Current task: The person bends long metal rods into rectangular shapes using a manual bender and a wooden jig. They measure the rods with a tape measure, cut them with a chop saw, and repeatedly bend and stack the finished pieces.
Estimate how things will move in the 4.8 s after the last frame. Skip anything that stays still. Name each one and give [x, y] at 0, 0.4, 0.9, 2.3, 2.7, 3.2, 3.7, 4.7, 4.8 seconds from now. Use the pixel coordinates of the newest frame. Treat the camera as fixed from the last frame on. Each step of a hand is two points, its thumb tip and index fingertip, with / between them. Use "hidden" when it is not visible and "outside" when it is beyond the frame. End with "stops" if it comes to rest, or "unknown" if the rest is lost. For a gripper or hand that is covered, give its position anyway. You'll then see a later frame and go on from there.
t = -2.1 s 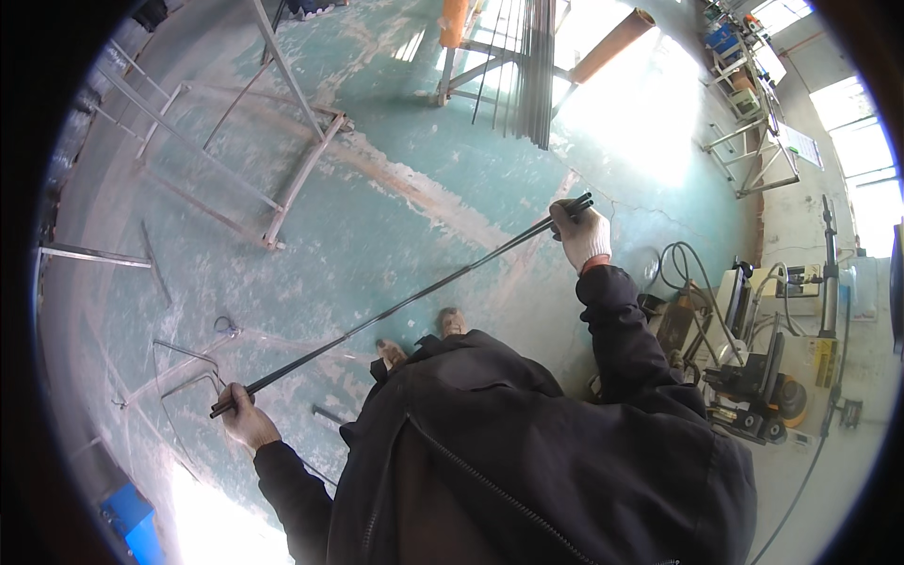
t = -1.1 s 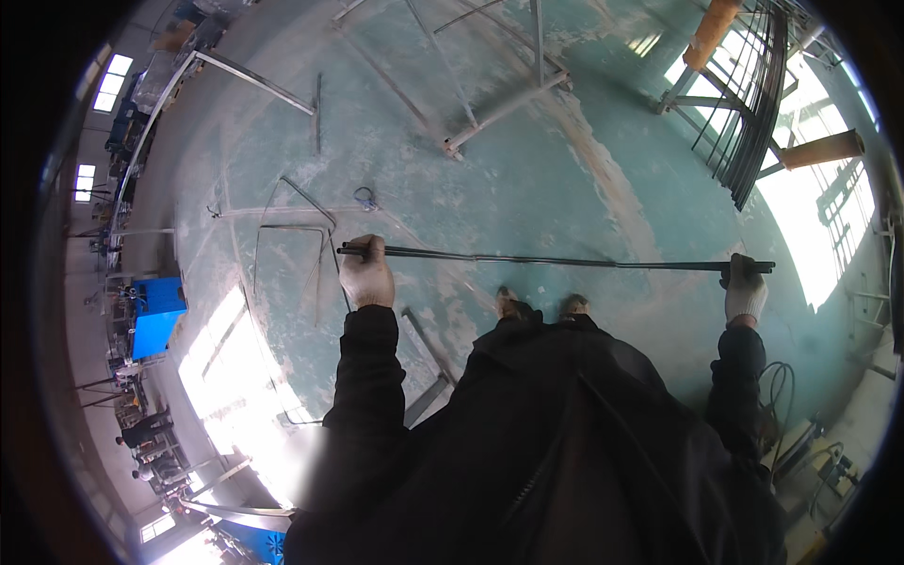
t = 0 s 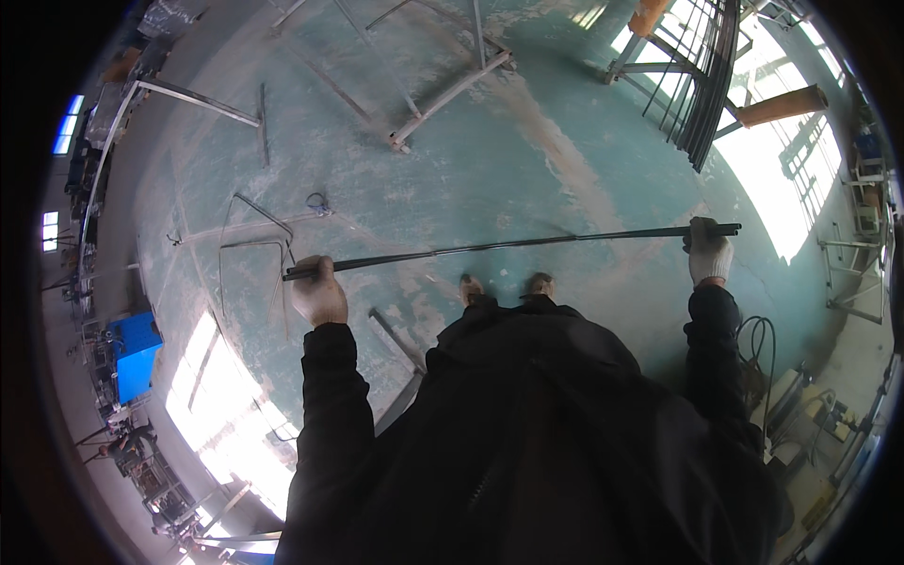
bent black metal rod: [511, 243] [522, 243] [538, 245] [536, 249] [522, 250] [499, 253] stops
bent black metal rod: [511, 244] [522, 245] [538, 246] [535, 251] [522, 252] [500, 255] stops

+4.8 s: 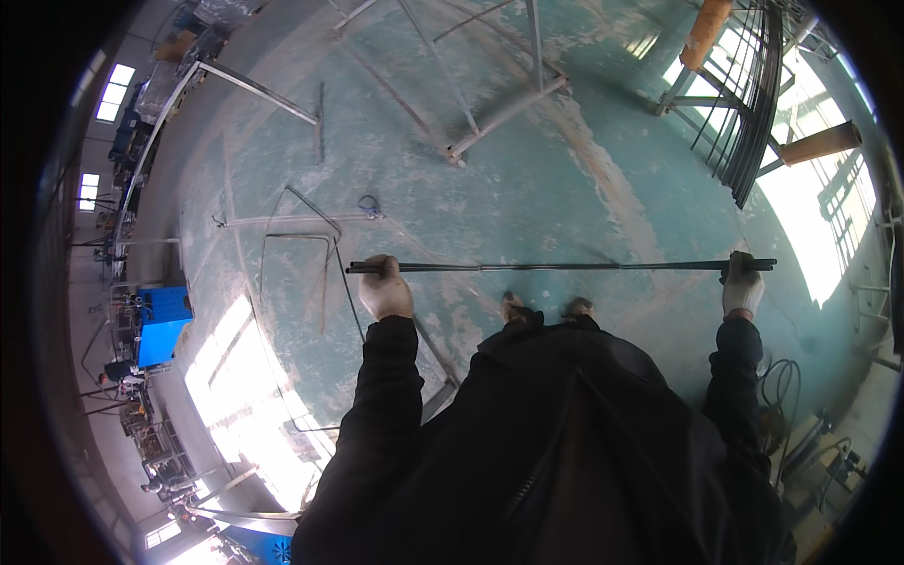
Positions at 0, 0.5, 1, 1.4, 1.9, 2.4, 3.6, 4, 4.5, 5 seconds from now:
bent black metal rod: [551, 266] [557, 266] [591, 269] [604, 272] [607, 254] [606, 256] [574, 162] [503, 196] [500, 189] [560, 239]
bent black metal rod: [551, 267] [557, 267] [591, 271] [603, 273] [588, 269] [590, 267] [597, 269] [567, 272] [561, 269] [568, 271]
left hand: [389, 259]/[388, 258] [387, 261]/[385, 260] [381, 256]/[380, 257] [378, 257]/[376, 259] [378, 269]/[375, 268] [385, 278]/[382, 275] [412, 281]/[410, 272] [391, 287]/[400, 273] [403, 292]/[401, 285] [397, 282]/[395, 280]
right hand: [736, 251]/[730, 258] [736, 251]/[730, 258] [732, 255]/[727, 265] [754, 251]/[753, 252] [760, 186]/[755, 189] [783, 118]/[787, 121] [509, 221]/[511, 212] [398, 320]/[389, 308] [718, 245]/[721, 242] [772, 282]/[768, 272]

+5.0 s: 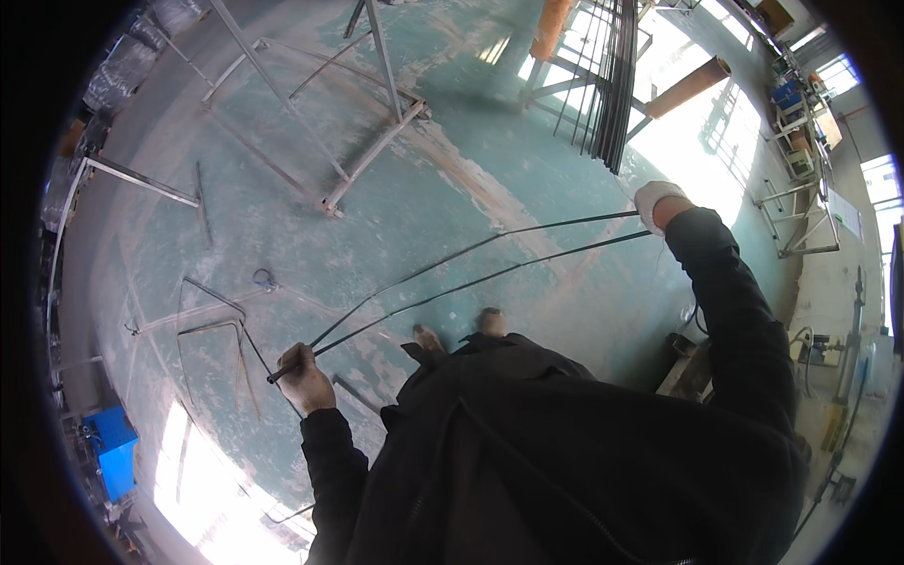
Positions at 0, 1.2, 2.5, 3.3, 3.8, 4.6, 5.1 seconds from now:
bent black metal rod: [438, 263] [469, 289] [552, 207] [600, 130] [605, 114] [597, 109] [577, 101]
bent black metal rod: [455, 290] [470, 293] [550, 209] [600, 131] [605, 115] [596, 110] [577, 101]
left hand: [303, 349]/[301, 348] [292, 332]/[296, 337] [413, 97]/[400, 114] [544, 24]/[534, 25] [559, 16]/[552, 17] [484, 82]/[478, 85] [483, 72]/[479, 76]
right hand: [663, 230]/[657, 222] [625, 235]/[625, 241] [715, 222]/[710, 233] [730, 170]/[726, 181] [724, 157]/[719, 167] [717, 143]/[717, 148] [664, 128]/[666, 134]

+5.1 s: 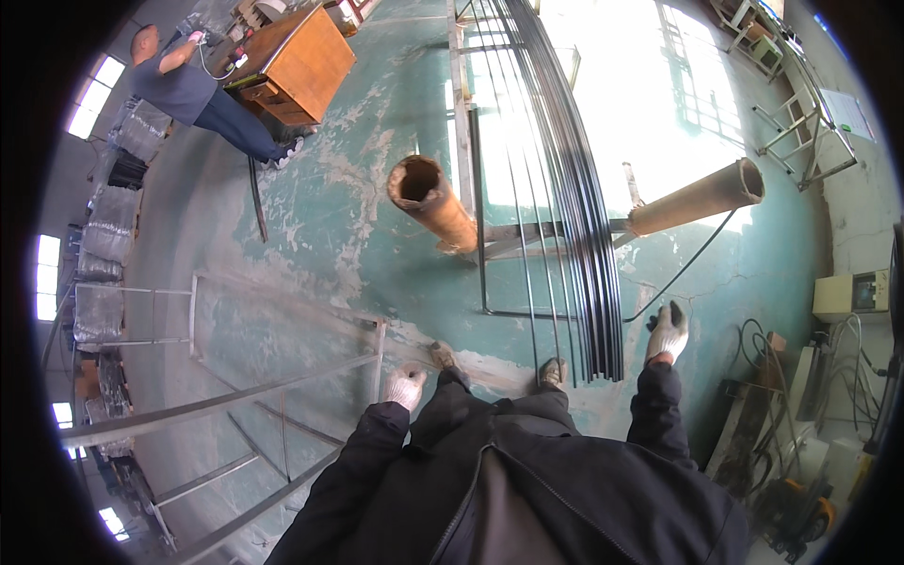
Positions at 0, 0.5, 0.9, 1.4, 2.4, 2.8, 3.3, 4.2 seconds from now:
black and green tape measure: hidden hidden [224, 66] [224, 66] hidden hidden [238, 81] [269, 239]
left hand: [422, 372]/[420, 371] [331, 314]/[333, 314] [318, 324]/[321, 327] [288, 218]/[290, 220] [270, 151]/[273, 157] [254, 100]/[259, 109] [261, 107]/[269, 114] [271, 244]/[290, 251]
right hand: [666, 306]/[670, 300] [477, 316]/[482, 308] [355, 217]/[360, 213] [286, 95]/[289, 93] [238, 68]/[238, 69] [224, 78]/[221, 78] [239, 87]/[235, 93] [272, 239]/[277, 257]

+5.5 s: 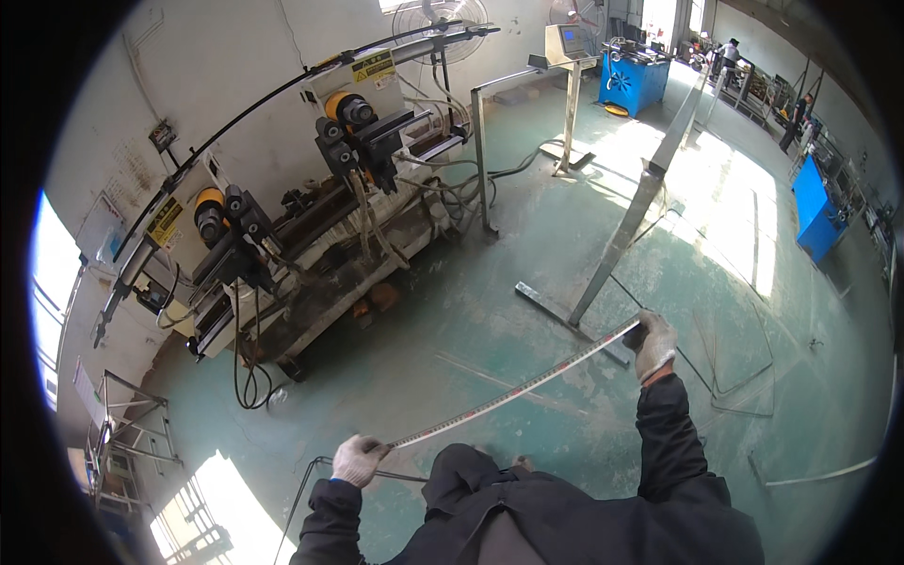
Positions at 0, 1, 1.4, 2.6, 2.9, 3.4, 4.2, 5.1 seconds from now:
black and green tape measure: [637, 336] [479, 90] [470, 94] [473, 80] stops
left hand: [387, 450]/[382, 450] [330, 171]/[329, 172] [351, 167]/[347, 167] [337, 167]/[327, 168] stops
right hand: [644, 312]/[638, 316] [487, 83]/[483, 96] [473, 85]/[469, 98] [503, 83]/[499, 94] stops

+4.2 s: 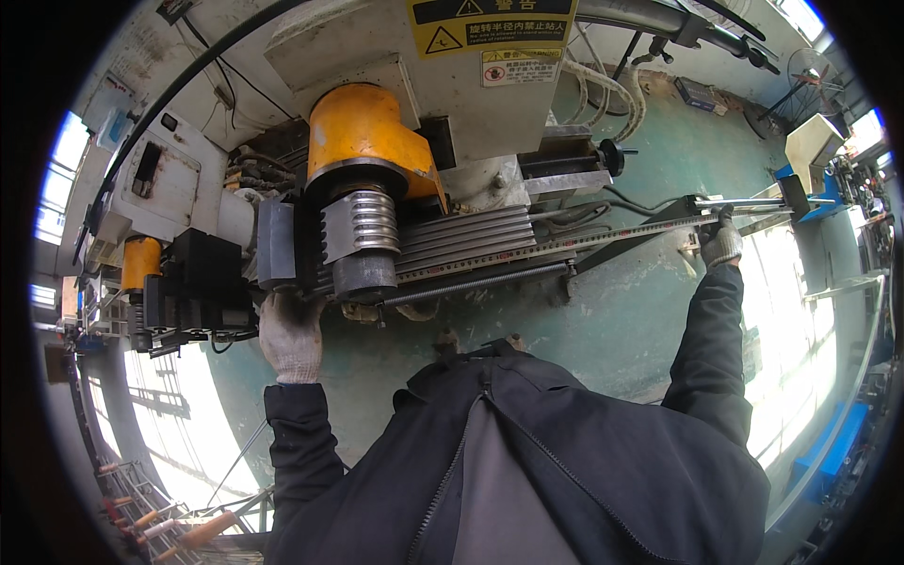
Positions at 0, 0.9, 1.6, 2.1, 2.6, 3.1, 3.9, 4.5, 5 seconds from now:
black and green tape measure: [706, 236] [709, 235] [707, 236] [708, 235] [708, 233] [705, 233] [706, 233] [574, 289] [541, 295]
left hand: [318, 300]/[298, 292] [318, 300]/[298, 293] [317, 297]/[300, 295] [316, 298]/[301, 296] [317, 298]/[301, 294] [314, 298]/[300, 289] [317, 297]/[304, 291] [406, 342]/[388, 323] [449, 298]/[432, 282]
right hand: [728, 202]/[712, 207] [730, 203]/[714, 207] [727, 205]/[711, 208] [728, 204]/[712, 208] [731, 205]/[713, 208] [730, 204]/[713, 208] [732, 203]/[713, 207] [603, 247]/[574, 267] [538, 255]/[531, 285]

